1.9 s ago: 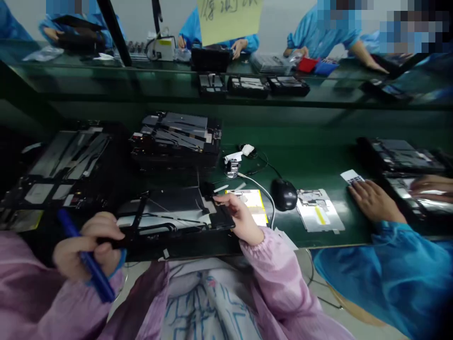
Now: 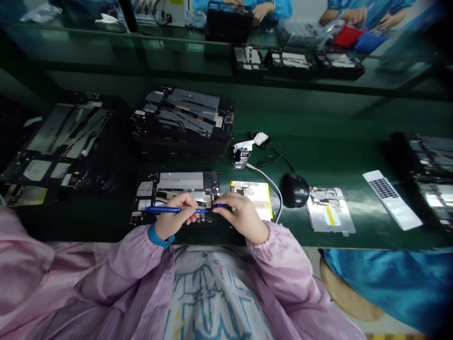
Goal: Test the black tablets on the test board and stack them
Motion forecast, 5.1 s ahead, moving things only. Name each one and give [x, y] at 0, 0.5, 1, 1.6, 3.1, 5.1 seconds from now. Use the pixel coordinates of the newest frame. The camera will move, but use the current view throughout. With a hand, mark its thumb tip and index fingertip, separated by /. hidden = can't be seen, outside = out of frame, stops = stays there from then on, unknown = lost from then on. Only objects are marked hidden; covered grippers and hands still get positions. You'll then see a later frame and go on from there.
blue pen: [177, 210] [175, 220] [106, 218] [135, 199] [121, 226] [89, 230]
black tablet: [177, 196] [177, 196] [175, 197] [319, 119] [204, 88] [204, 88]
black tablet: [184, 113] [184, 113] [184, 113] [184, 113] [174, 214] [183, 207]
left hand: [197, 208]/[193, 211] [193, 216]/[190, 219] [123, 207]/[122, 213] [148, 192]/[153, 201] [138, 213]/[130, 216] [115, 206]/[115, 210]
right hand: [213, 207]/[212, 205] [201, 221]/[199, 220] [206, 212]/[213, 189] [364, 132]/[375, 123] [205, 222]/[219, 194] [232, 209]/[216, 198]

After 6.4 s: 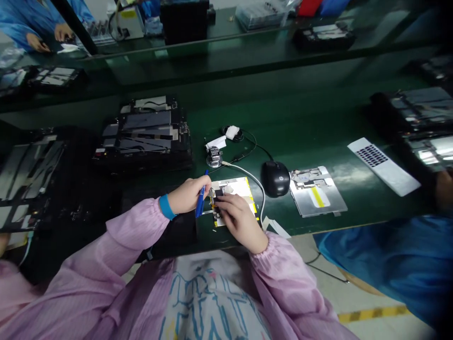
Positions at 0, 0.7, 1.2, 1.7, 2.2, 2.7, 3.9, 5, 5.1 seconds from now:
blue pen: [202, 195] [209, 202] [209, 202] [211, 203] [206, 195] [203, 207] [204, 206] [114, 203] [114, 203]
black tablet: [161, 215] [161, 215] [161, 215] [161, 215] [161, 215] [161, 215] [161, 215] [155, 222] [153, 224]
left hand: [208, 194]/[207, 195] [207, 198]/[209, 199] [207, 198]/[209, 200] [207, 198]/[210, 200] [213, 194]/[210, 194] [204, 204]/[209, 211] [199, 201]/[206, 209] [123, 198]/[116, 195] [121, 198]/[114, 197]
right hand: [223, 212]/[214, 205] [216, 218]/[214, 205] [216, 217]/[214, 200] [215, 217]/[213, 198] [233, 202]/[228, 205] [230, 206]/[225, 204] [219, 217]/[217, 203] [216, 202]/[223, 191] [215, 204]/[222, 191]

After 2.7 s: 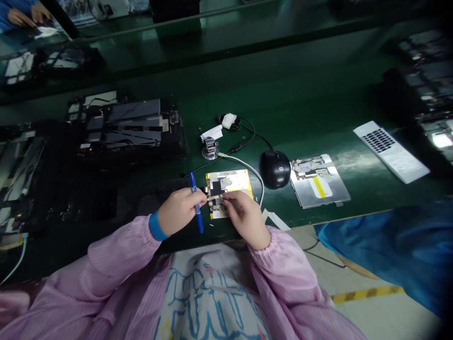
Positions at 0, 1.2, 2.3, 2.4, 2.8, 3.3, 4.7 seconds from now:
blue pen: [197, 203] [199, 201] [104, 202] [105, 202] [102, 206] [92, 213] [85, 205]
black tablet: [154, 206] [154, 206] [149, 219] [147, 221] [144, 229] [133, 238] [137, 242]
left hand: [198, 199]/[204, 207] [194, 197]/[202, 205] [113, 197]/[106, 193] [112, 197]/[105, 196] [109, 200]/[101, 202] [107, 204]/[104, 204] [96, 192]/[96, 199]
right hand: [226, 201]/[220, 199] [215, 212]/[212, 198] [212, 197]/[218, 185] [210, 199]/[217, 185] [182, 227]/[182, 203] [158, 257]/[147, 230] [110, 204]/[114, 200]

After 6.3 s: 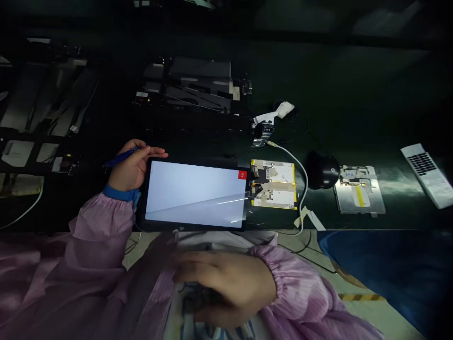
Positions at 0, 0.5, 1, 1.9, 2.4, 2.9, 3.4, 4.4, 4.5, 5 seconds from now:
clear protective film: [209, 219] [262, 170] [275, 167] [260, 187] [198, 208] [194, 196] [195, 197] hidden hidden hidden
right hand: [196, 326]/[171, 289] [331, 112]/[302, 116] [336, 100]/[302, 107] [337, 134]/[307, 129] [216, 281]/[198, 228] [182, 236]/[172, 219] [237, 214]/[234, 205] [245, 214]/[260, 186] [221, 227]/[221, 202] [205, 228]/[196, 222]

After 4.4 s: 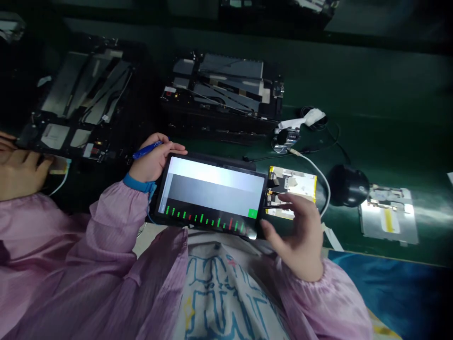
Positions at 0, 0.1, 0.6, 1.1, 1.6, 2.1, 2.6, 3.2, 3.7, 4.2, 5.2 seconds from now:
blue pen: [147, 149] [147, 150] [146, 150] [146, 147] [154, 141] [161, 140] [167, 143] [162, 146] [155, 152] [171, 160] [173, 159]
thin black cable: [313, 149] [313, 149] [313, 149] [313, 149] [329, 142] [318, 149] [320, 148] [316, 150] [309, 153] [312, 147] [308, 147]
white USB cable: [323, 178] [323, 178] [323, 178] [323, 178] [323, 178] [323, 178] [323, 178] [323, 178] [323, 178] [323, 178] [327, 195]
left hand: [174, 141]/[166, 142] [174, 143]/[166, 143] [175, 142]/[166, 143] [174, 139]/[166, 140] [180, 134]/[175, 136] [185, 133]/[178, 133] [193, 143]/[182, 134] [185, 140]/[176, 138] [179, 146]/[171, 143] [193, 164]/[182, 156] [194, 163]/[179, 154]
right hand: [261, 220]/[282, 193] [234, 229]/[237, 205] [217, 227]/[208, 220] [279, 165]/[270, 161] [287, 170]/[284, 164] [268, 203]/[268, 200] [266, 202]/[264, 198] [265, 204]/[264, 205] [267, 204]/[262, 203] [283, 196]/[281, 201] [280, 201]/[275, 200]

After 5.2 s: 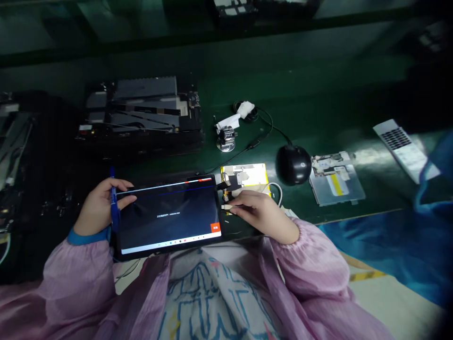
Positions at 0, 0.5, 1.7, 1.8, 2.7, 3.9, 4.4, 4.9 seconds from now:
white USB cable: [276, 186] [277, 185] [279, 183] [280, 183] [277, 183] [263, 195] [262, 196] [256, 220]
left hand: [138, 197]/[123, 191] [138, 201]/[126, 189] [140, 206]/[128, 188] [140, 206]/[130, 188] [136, 193]/[121, 190] [131, 199]/[117, 197] stops
right hand: [231, 208]/[228, 208] [232, 204]/[229, 204] [231, 204]/[228, 205] [232, 201]/[229, 202] [229, 207]/[224, 208] [217, 210]/[216, 211] [219, 212]/[223, 218] [231, 186]/[231, 187]

